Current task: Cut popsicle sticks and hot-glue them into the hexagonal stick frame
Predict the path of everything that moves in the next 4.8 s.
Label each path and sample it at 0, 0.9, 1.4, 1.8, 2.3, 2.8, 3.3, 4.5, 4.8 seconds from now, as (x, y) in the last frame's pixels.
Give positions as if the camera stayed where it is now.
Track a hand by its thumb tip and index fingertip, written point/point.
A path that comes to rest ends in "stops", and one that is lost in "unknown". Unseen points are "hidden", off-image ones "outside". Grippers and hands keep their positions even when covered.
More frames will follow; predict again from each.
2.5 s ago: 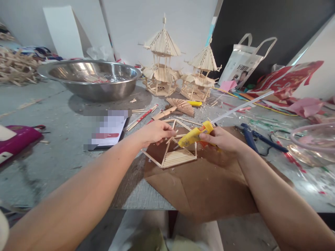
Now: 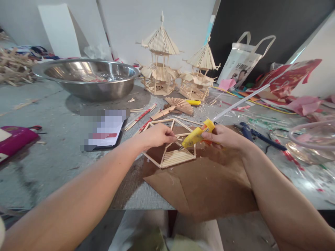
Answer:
yellow hot glue gun: (199, 134) (209, 125) stops
short wooden stick: (177, 137) (174, 149) stops
left hand: (177, 141)/(174, 144) (179, 148)/(176, 148) (179, 146)/(174, 149) (176, 148)/(176, 149) stops
right hand: (201, 135)/(206, 143) (213, 124)/(211, 133) stops

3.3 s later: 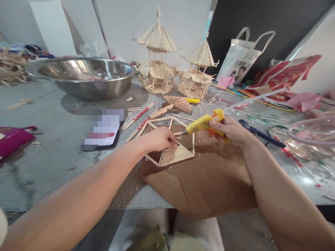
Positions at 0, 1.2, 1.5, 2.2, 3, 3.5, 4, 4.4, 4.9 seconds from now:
yellow hot glue gun: (206, 123) (205, 123) (206, 122) (205, 122) (205, 122) (205, 122) (205, 121) (208, 119) (215, 112)
left hand: (176, 148)/(175, 148) (176, 148)/(175, 148) (177, 148)/(175, 148) (176, 148)/(175, 148) (179, 146)/(174, 148) (179, 147)/(175, 148) (179, 147)/(175, 147) (179, 145)/(176, 148) (170, 122)/(163, 129)
right hand: (209, 123)/(208, 130) (209, 123)/(209, 131) (209, 122)/(209, 130) (209, 123)/(208, 130) (209, 122)/(208, 129) (209, 123)/(208, 129) (209, 122)/(208, 129) (211, 118)/(209, 125) (211, 116)/(213, 116)

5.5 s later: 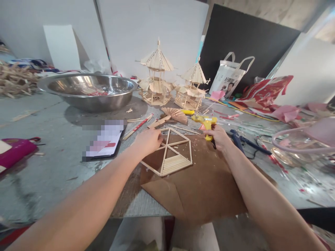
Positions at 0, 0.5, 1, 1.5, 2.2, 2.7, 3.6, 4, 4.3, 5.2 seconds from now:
yellow hot glue gun: (206, 122) (207, 120) (199, 119) (189, 121) (189, 121) (190, 121) (193, 123) stops
long wooden stick: hidden hidden hidden hidden hidden hidden (182, 141) (180, 141) (179, 141) (172, 146)
left hand: (162, 139)/(160, 140) (165, 139)/(165, 143) (167, 140)/(166, 144) (165, 139)/(165, 143) (142, 127)/(144, 128) (137, 123)/(138, 126) (176, 142)/(176, 142) (173, 144)/(171, 144) (174, 146)/(170, 145) (164, 145)/(161, 150)
right hand: (202, 130)/(207, 128) (205, 126)/(208, 125) (202, 124)/(201, 127) (194, 124)/(196, 125) (192, 131)/(189, 132) unknown

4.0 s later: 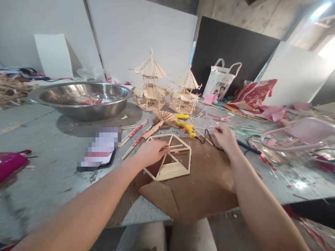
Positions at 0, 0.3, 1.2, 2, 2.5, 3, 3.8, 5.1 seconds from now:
long wooden stick: (175, 146) (174, 146) (168, 152) (174, 150) (173, 153) (176, 151) (176, 155) (175, 156)
left hand: (169, 149)/(167, 150) (170, 151)/(166, 150) (160, 151)/(157, 156) (170, 152)/(168, 155) (166, 155)/(164, 157) (170, 155)/(167, 157) (170, 157)/(167, 161) (170, 158)/(165, 162)
right hand: (212, 130)/(211, 132) (207, 135)/(206, 136) (219, 134)/(218, 130) (180, 150)/(177, 150) (188, 148)/(186, 149) (188, 149)/(186, 149) (183, 154)/(181, 155) (178, 158)/(176, 158)

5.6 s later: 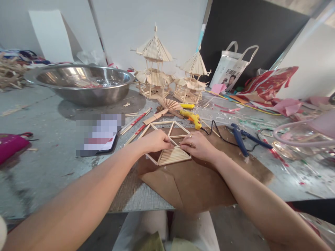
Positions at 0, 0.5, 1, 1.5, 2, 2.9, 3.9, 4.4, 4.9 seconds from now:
long wooden stick: (178, 146) (177, 146) (177, 146) (177, 146) (177, 146) (180, 143) (185, 135) (184, 133) (182, 118)
blue cutting pliers: (240, 135) (240, 135) (240, 135) (240, 135) (240, 135) (240, 135) (240, 135) (239, 134) (232, 129)
left hand: (172, 147)/(168, 151) (172, 148)/(169, 151) (171, 148)/(169, 152) (171, 148)/(168, 152) (172, 148)/(170, 150) (178, 143)/(172, 146) (176, 137)/(172, 143) (175, 136)/(172, 142) (172, 127)/(170, 134)
right hand: (180, 147)/(180, 149) (180, 147)/(180, 150) (181, 147)/(180, 150) (181, 147)/(180, 150) (181, 148)/(180, 150) (182, 144)/(181, 147) (229, 123)/(229, 124) (236, 138)/(237, 134) unknown

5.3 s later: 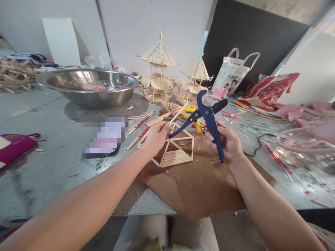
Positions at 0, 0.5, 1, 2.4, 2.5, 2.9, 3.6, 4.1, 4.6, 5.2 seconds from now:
long wooden stick: (178, 114) (189, 116) (186, 113) (199, 123) stops
blue cutting pliers: hidden (215, 124) hidden (193, 136) stops
left hand: (171, 125)/(173, 130) (179, 129)/(178, 138) (177, 126)/(175, 135) (184, 135)/(180, 143) (184, 134)/(180, 144) (185, 134)/(178, 145) (186, 135)/(178, 145) (187, 136)/(180, 145) (186, 136)/(181, 146) (184, 139)/(182, 148)
right hand: (219, 129)/(211, 123) (211, 130)/(196, 128) (218, 132)/(210, 126) (196, 146)/(194, 136) (196, 147)/(194, 136) (195, 147)/(193, 136) (195, 147)/(193, 136) (195, 147)/(194, 138) (195, 146)/(195, 140) (194, 147)/(193, 135)

